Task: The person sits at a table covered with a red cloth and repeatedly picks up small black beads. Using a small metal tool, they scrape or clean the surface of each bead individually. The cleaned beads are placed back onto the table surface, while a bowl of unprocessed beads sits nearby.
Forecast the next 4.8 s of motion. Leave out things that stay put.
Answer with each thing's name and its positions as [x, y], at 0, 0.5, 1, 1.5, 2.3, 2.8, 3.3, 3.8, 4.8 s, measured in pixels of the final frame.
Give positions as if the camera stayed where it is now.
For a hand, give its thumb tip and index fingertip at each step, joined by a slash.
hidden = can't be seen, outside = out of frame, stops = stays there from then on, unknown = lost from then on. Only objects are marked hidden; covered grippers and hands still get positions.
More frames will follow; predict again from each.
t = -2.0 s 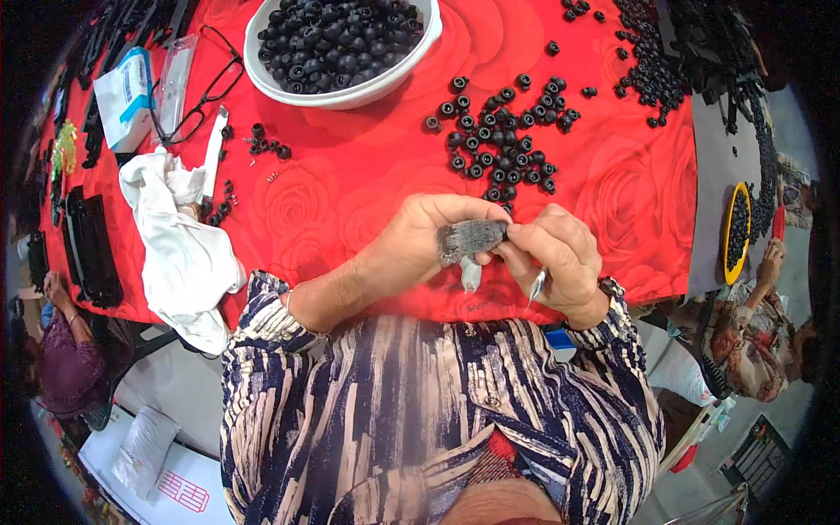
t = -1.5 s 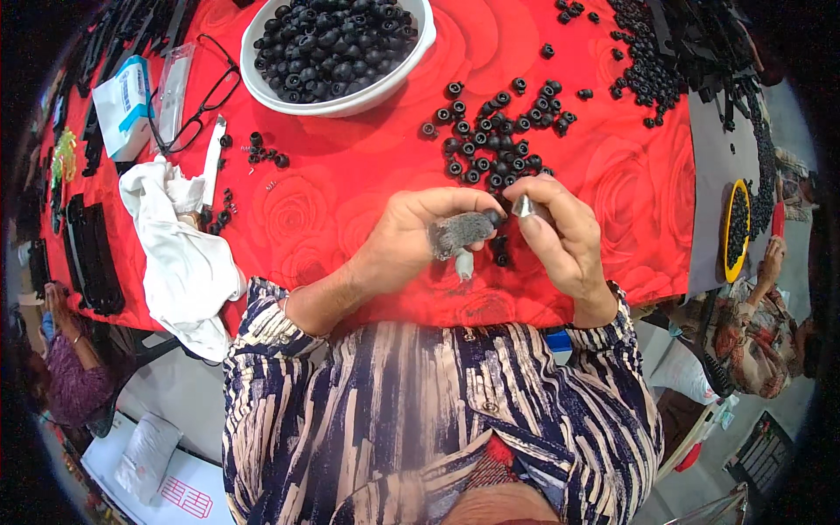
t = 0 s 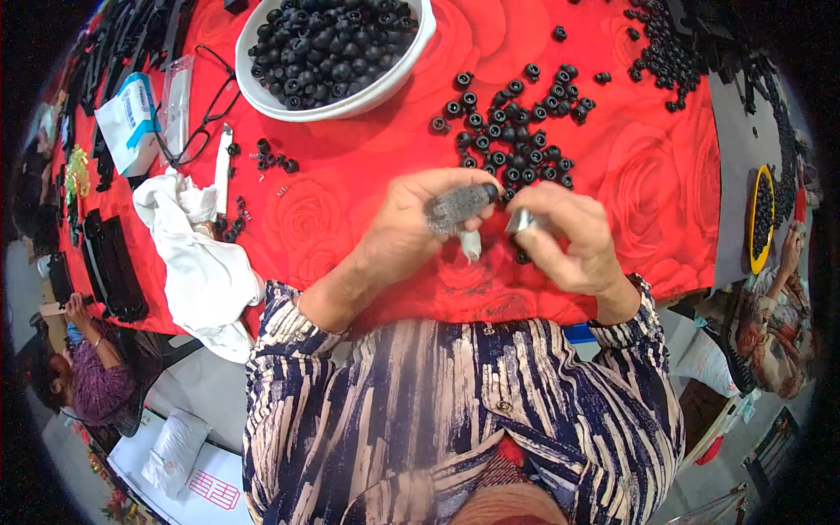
small metal scraper blade: [521, 220] [519, 194] [519, 199] [523, 197] [520, 205] [519, 213] [558, 217] [536, 248] [545, 271]
small black bead: [490, 193] [501, 205] [502, 210] [503, 209] [504, 218] [504, 224] [499, 209] [512, 228] [514, 251]
left hand: [474, 203]/[493, 183] [487, 211]/[503, 197] [486, 212]/[507, 199] [487, 212]/[508, 198] [486, 216]/[508, 205] [488, 225]/[508, 212] [477, 212]/[501, 199] [490, 217]/[515, 223] [496, 242]/[508, 254]
right hand: [522, 232]/[518, 207] [524, 205]/[520, 183] [526, 212]/[519, 190] [526, 209]/[522, 184] [526, 217]/[521, 198] [524, 226]/[522, 203] [528, 242]/[532, 201] [512, 247]/[513, 213] [506, 263]/[511, 235]

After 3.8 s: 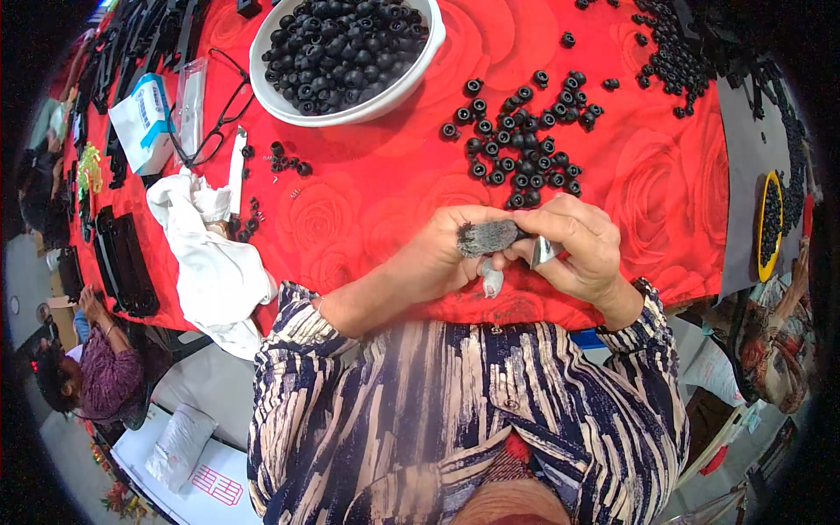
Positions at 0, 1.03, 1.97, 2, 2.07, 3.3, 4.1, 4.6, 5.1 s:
small metal scraper blade: [543, 251] [552, 274] [572, 230] [565, 222] [554, 215] [528, 212] [527, 227] [532, 252] [553, 270]
small black bead: [520, 231] [522, 254] [513, 221] [510, 219] [509, 218] [513, 223] [514, 226] [518, 237] [494, 197]
left hand: [498, 220]/[523, 226] [504, 245]/[516, 256] [499, 229]/[517, 214] [497, 227]/[516, 211] [496, 226]/[514, 209] [491, 226]/[512, 210] [495, 222]/[514, 216] [504, 227]/[519, 230] [462, 193]/[484, 188]
right hand: [520, 250]/[521, 217] [514, 265]/[519, 238] [531, 243]/[540, 219] [540, 240]/[543, 214] [549, 232]/[543, 207] [535, 223]/[531, 205] [531, 235]/[527, 220] [521, 252]/[529, 220] [522, 235]/[536, 232]

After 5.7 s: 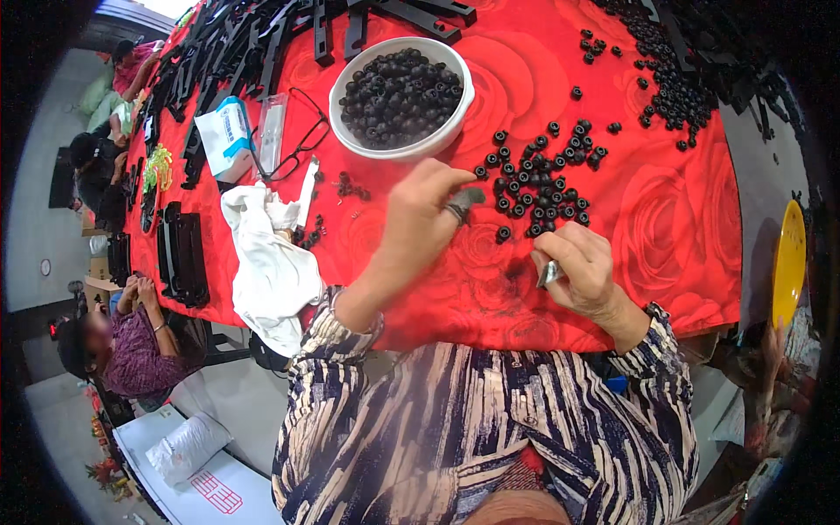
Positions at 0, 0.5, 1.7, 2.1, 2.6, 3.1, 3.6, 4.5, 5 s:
small metal scraper blade: [547, 273] [546, 265] [569, 274] [570, 279] [572, 280] [556, 231] [553, 234] [552, 241] [573, 237]
small black bead: hidden [502, 180] [542, 261] [541, 261] [540, 240] [537, 242] [539, 242] [540, 250] [535, 240]
left hand: [459, 186]/[466, 164] [499, 183]/[500, 172] [528, 261]/[545, 257] [533, 263]/[546, 259] [529, 247]/[543, 236] [527, 249]/[542, 238] [524, 247]/[542, 236] [525, 251]/[542, 244] [521, 243]/[539, 234]
right hand: [536, 256]/[545, 243] [538, 251]/[546, 235] [535, 276]/[537, 246] [538, 273]/[542, 243] [544, 264]/[552, 242] [560, 241]/[557, 224] [556, 243]/[555, 224] [552, 252]/[552, 238] [559, 252]/[559, 222]

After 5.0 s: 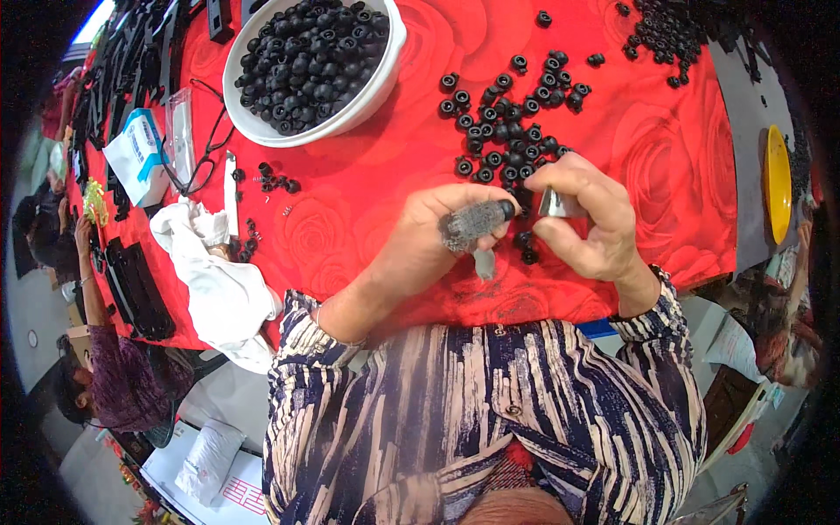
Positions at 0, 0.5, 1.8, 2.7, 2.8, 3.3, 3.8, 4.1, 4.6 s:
small metal scraper blade: [555, 203] [548, 271] [561, 251] [545, 242] [547, 239] [558, 269] [561, 275] [556, 288] [533, 207]
small black bead: hidden hidden hidden [505, 221] [505, 222] [517, 245] [519, 242] [512, 234] [502, 226]
left hand: [490, 217]/[511, 201] [496, 221]/[523, 220] [283, 105]/[260, 77] [484, 211]/[507, 208] [483, 212]/[509, 216] [498, 236]/[519, 230] [499, 246]/[522, 231] [495, 244]/[517, 227] [487, 240]/[509, 216]
right hand: [538, 222]/[537, 187] [522, 234]/[520, 209] [533, 209]/[547, 205] [513, 239]/[512, 199] [515, 238]/[509, 204] [517, 257]/[514, 225] [515, 259]/[520, 226] [515, 254]/[525, 232] [531, 226]/[525, 198]

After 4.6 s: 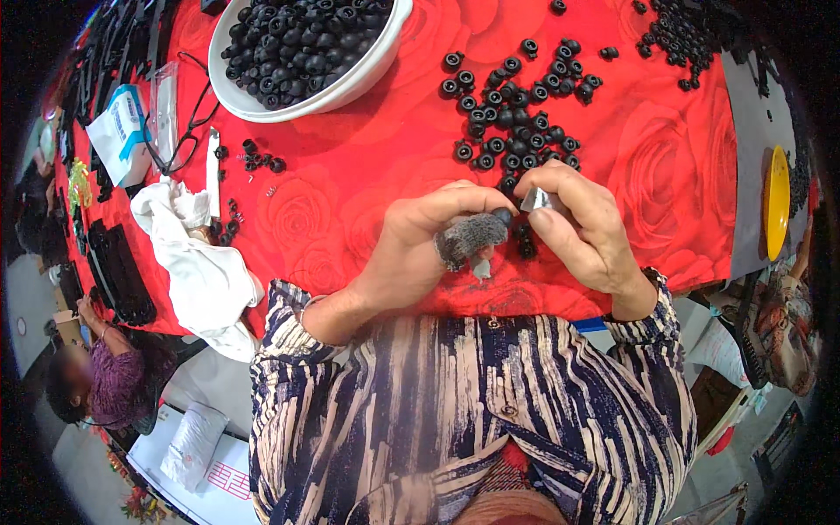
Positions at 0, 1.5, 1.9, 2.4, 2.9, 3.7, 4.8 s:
small metal scraper blade: [537, 201] [521, 216] [526, 258] [555, 257] [562, 230] [560, 275] [529, 199]
small black bead: [501, 218] [506, 225] [486, 187] [514, 225] [511, 216] [515, 243] [509, 215]
left hand: [485, 233]/[510, 208] [493, 232]/[513, 224] [473, 196]/[494, 181] [502, 222]/[522, 227] [497, 237]/[508, 207] [501, 247]/[521, 247] [490, 219]/[512, 204]
right hand: [534, 220]/[528, 190] [523, 229]/[522, 210] [524, 268]/[518, 239] [517, 245]/[516, 214] [520, 235]/[528, 209] [517, 261]/[519, 232] [541, 204]/[534, 190]

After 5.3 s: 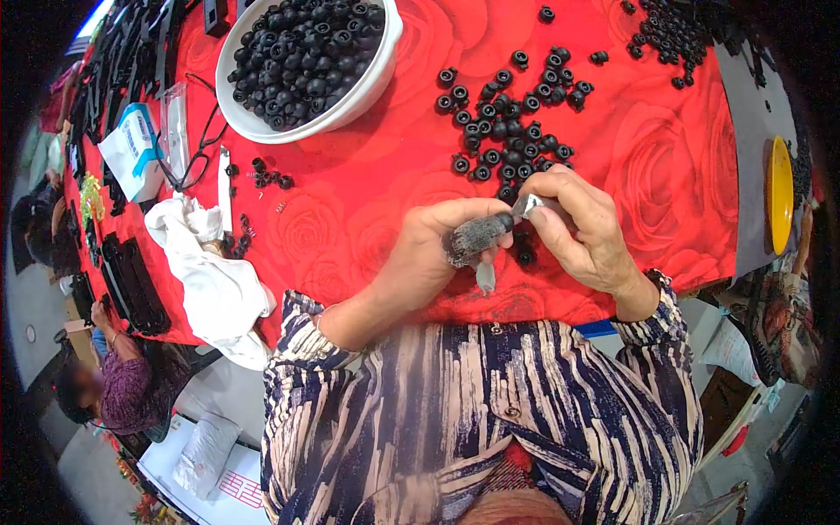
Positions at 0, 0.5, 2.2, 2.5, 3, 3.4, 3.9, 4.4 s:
small metal scraper blade: [528, 206] [528, 208] [552, 234] [684, 198] [582, 209] [555, 226] [534, 261] [542, 269]
small black bead: [504, 222] [508, 223] [366, 102] hidden hidden hidden hidden hidden
small black bead: [461, 164] [461, 164] [461, 164] [461, 164] [478, 182] [492, 198] [492, 220] [499, 223]
left hand: [493, 229]/[508, 212] [493, 232]/[512, 210] [356, 138]/[366, 97] [263, 94]/[250, 60] [451, 164]/[461, 140] [470, 201]/[491, 185] [469, 214]/[494, 208] [482, 231]/[504, 216]
right hand: [536, 212]/[529, 195] [537, 214]/[530, 198] [524, 227]/[531, 202] [643, 168]/[661, 144] [553, 189]/[562, 169] [522, 219]/[521, 180] [490, 238]/[493, 207] [505, 241]/[511, 214]

